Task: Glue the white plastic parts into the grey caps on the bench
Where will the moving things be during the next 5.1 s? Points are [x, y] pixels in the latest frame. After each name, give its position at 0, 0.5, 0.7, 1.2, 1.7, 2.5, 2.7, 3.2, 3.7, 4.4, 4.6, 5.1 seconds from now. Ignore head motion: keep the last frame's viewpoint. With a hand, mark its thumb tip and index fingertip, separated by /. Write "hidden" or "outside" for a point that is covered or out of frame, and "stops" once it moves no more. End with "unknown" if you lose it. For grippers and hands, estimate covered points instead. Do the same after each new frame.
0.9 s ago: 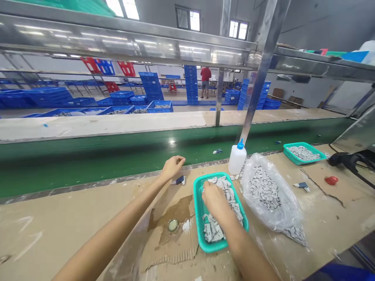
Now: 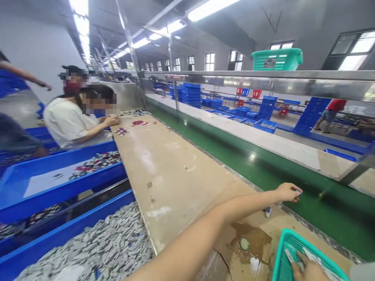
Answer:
grey cap with white ends: [298, 192] [240, 199] [235, 199] [231, 195] [233, 202] [232, 200] [233, 201] [237, 213] [237, 220] [241, 223] [241, 229] [240, 226]
small white plastic part: hidden hidden hidden [253, 241] [248, 237] [245, 239] [245, 238] [256, 228] [249, 227] stops
left hand: [300, 195]/[304, 195] [247, 196]/[249, 194] [239, 199]/[247, 197] [240, 202]/[245, 203] [246, 210]/[249, 209] [245, 207]/[249, 208] [245, 208]/[249, 208] [246, 231]/[250, 223] [246, 237]/[251, 229] [249, 237]/[250, 236] [248, 234]/[251, 239] [247, 228]/[250, 231]

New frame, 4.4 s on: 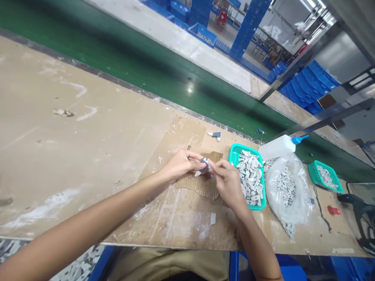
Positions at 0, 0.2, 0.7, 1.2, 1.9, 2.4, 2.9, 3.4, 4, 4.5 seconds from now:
grey cap with white ends: [216, 135] [216, 135] [216, 135] [216, 135] [212, 139] [256, 148] [310, 188] hidden hidden hidden
grey cap with white ends: [204, 165] [203, 170] [200, 166] [204, 158] [215, 137] [260, 148] [311, 188] hidden hidden hidden
grey cap with white ends: [260, 131] [260, 131] [260, 131] [260, 131] [260, 131] [260, 131] [260, 131] [260, 131] [212, 107] [206, 113]
small white plastic part: hidden hidden hidden hidden hidden hidden hidden hidden [244, 163] [218, 162]
left hand: [209, 168]/[208, 166] [207, 165]/[210, 168] [204, 161]/[208, 163] [209, 157]/[208, 158] [189, 129]/[181, 130] [189, 129]/[178, 128] [179, 128]/[182, 129] [185, 132]/[185, 134] [210, 111]/[212, 105] [208, 111]/[210, 113]
right hand: [212, 169]/[202, 161] [213, 169]/[201, 166] [206, 165]/[199, 163] [203, 162]/[200, 151] [210, 146]/[211, 136] [259, 154]/[257, 147] [308, 180]/[309, 184] [232, 169]/[232, 161] [243, 163]/[239, 158] [219, 165]/[216, 163]

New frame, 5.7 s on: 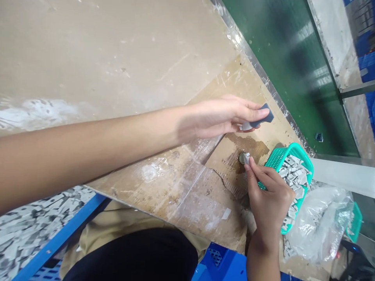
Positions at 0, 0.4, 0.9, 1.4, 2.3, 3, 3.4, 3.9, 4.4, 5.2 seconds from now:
grey cap with white ends: [262, 116] [264, 122] [259, 129] [261, 162] [265, 165] [259, 146] [249, 95] [244, 103] stops
grey cap with white ends: [319, 137] [319, 137] [319, 137] [319, 137] [319, 137] [319, 137] [319, 137] [319, 137] [357, 59] [286, 137]
small white plastic part: [247, 158] [245, 158] [252, 158] [268, 165] [261, 158] [260, 138] [250, 101] [248, 109] stops
small white plastic part: hidden hidden hidden hidden hidden hidden hidden [302, 167] [297, 192] [258, 158]
left hand: [264, 116]/[271, 123] [266, 126]/[269, 126] [259, 139]/[263, 135] [256, 170]/[263, 164] [260, 173]/[261, 164] [253, 148]/[259, 135] [249, 105]/[249, 95] [270, 87]/[268, 76] [280, 69]/[284, 68] [253, 137]/[263, 129]
right hand: [251, 167]/[248, 160] [250, 166]/[246, 160] [256, 168]/[256, 159] [273, 177]/[282, 168] [271, 180]/[270, 163] [317, 185]/[318, 167] [281, 163]/[279, 154] [303, 166]/[297, 156] [303, 195]/[284, 180] [259, 166]/[255, 155]

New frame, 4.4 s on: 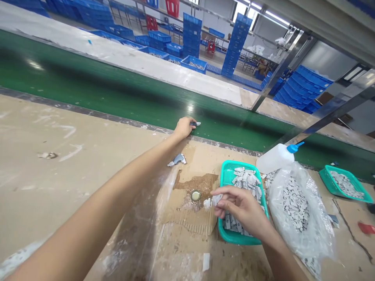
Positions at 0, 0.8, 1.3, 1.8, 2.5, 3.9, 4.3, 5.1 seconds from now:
grey cap with white ends: [194, 124] [167, 180] [170, 180] [171, 182] [183, 195] [172, 194] [168, 167] [153, 161]
small white plastic part: [217, 200] [204, 190] [201, 194] [201, 194] [203, 194] [181, 183] [174, 165] [160, 161]
left hand: [194, 127]/[197, 125] [179, 182]/[184, 172] [179, 184]/[183, 173] [178, 186]/[184, 174] [186, 202]/[188, 192] [172, 196]/[177, 184] [172, 170]/[169, 161] [161, 163]/[161, 156]
right hand: [216, 200]/[209, 197] [199, 197]/[198, 190] [198, 200]/[194, 196] [196, 201]/[194, 196] [202, 200]/[192, 192] [241, 180]/[240, 169] [243, 183]/[238, 178] [234, 185]/[234, 184]

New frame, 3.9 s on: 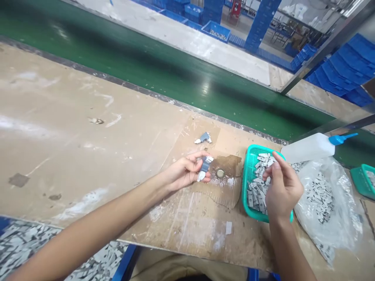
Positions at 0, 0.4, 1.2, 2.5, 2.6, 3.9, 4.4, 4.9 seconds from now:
grey cap with white ends: [204, 167] [195, 142] [182, 136] stops
small white plastic part: [209, 159] [201, 142] [188, 136] stops
small white plastic part: hidden hidden [262, 167] [223, 171] [223, 171] [218, 172] stops
left hand: [206, 169]/[208, 159] [203, 146]/[199, 137] [193, 138]/[191, 131] [203, 156]/[202, 158] [203, 165]/[196, 167] [200, 177]/[191, 182] [195, 182]/[187, 187] [201, 154]/[190, 164]
right hand: [275, 164]/[273, 154] [270, 168]/[264, 163] [260, 168]/[259, 168] [228, 176]/[224, 168] [227, 177]/[222, 169] [222, 177]/[218, 175] [224, 179]/[217, 173] [221, 177]/[215, 176]

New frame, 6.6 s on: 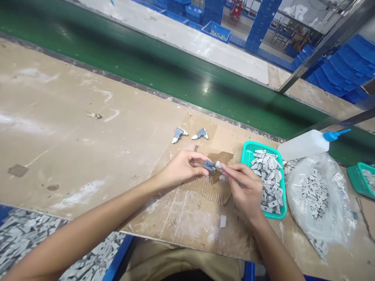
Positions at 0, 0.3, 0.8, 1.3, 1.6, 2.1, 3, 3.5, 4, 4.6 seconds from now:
grey cap with white ends: [209, 166] [210, 170] [209, 170] [204, 160] [197, 157] [178, 134] [179, 144] [174, 149] hidden hidden
small white plastic part: [219, 165] [213, 168] [210, 166] [209, 155] [201, 150] [184, 133] [181, 141] [179, 146] hidden hidden
small white plastic part: hidden hidden hidden hidden hidden hidden [243, 165] [217, 172] [211, 169] [210, 170]
left hand: [212, 174]/[212, 166] [213, 180]/[216, 172] [214, 177]/[218, 173] [207, 162]/[212, 149] [198, 158]/[201, 148] [182, 139]/[181, 132] [194, 143]/[194, 138] [215, 174]/[220, 170] [199, 143]/[199, 145] [200, 143]/[199, 146]
right hand: [227, 173]/[222, 165] [225, 175]/[217, 168] [222, 175]/[212, 169] [230, 169]/[229, 155] [254, 161]/[254, 151] [264, 165]/[257, 155] [245, 166]/[244, 162] [220, 176]/[215, 167] [216, 174]/[211, 170] [214, 175]/[209, 173]

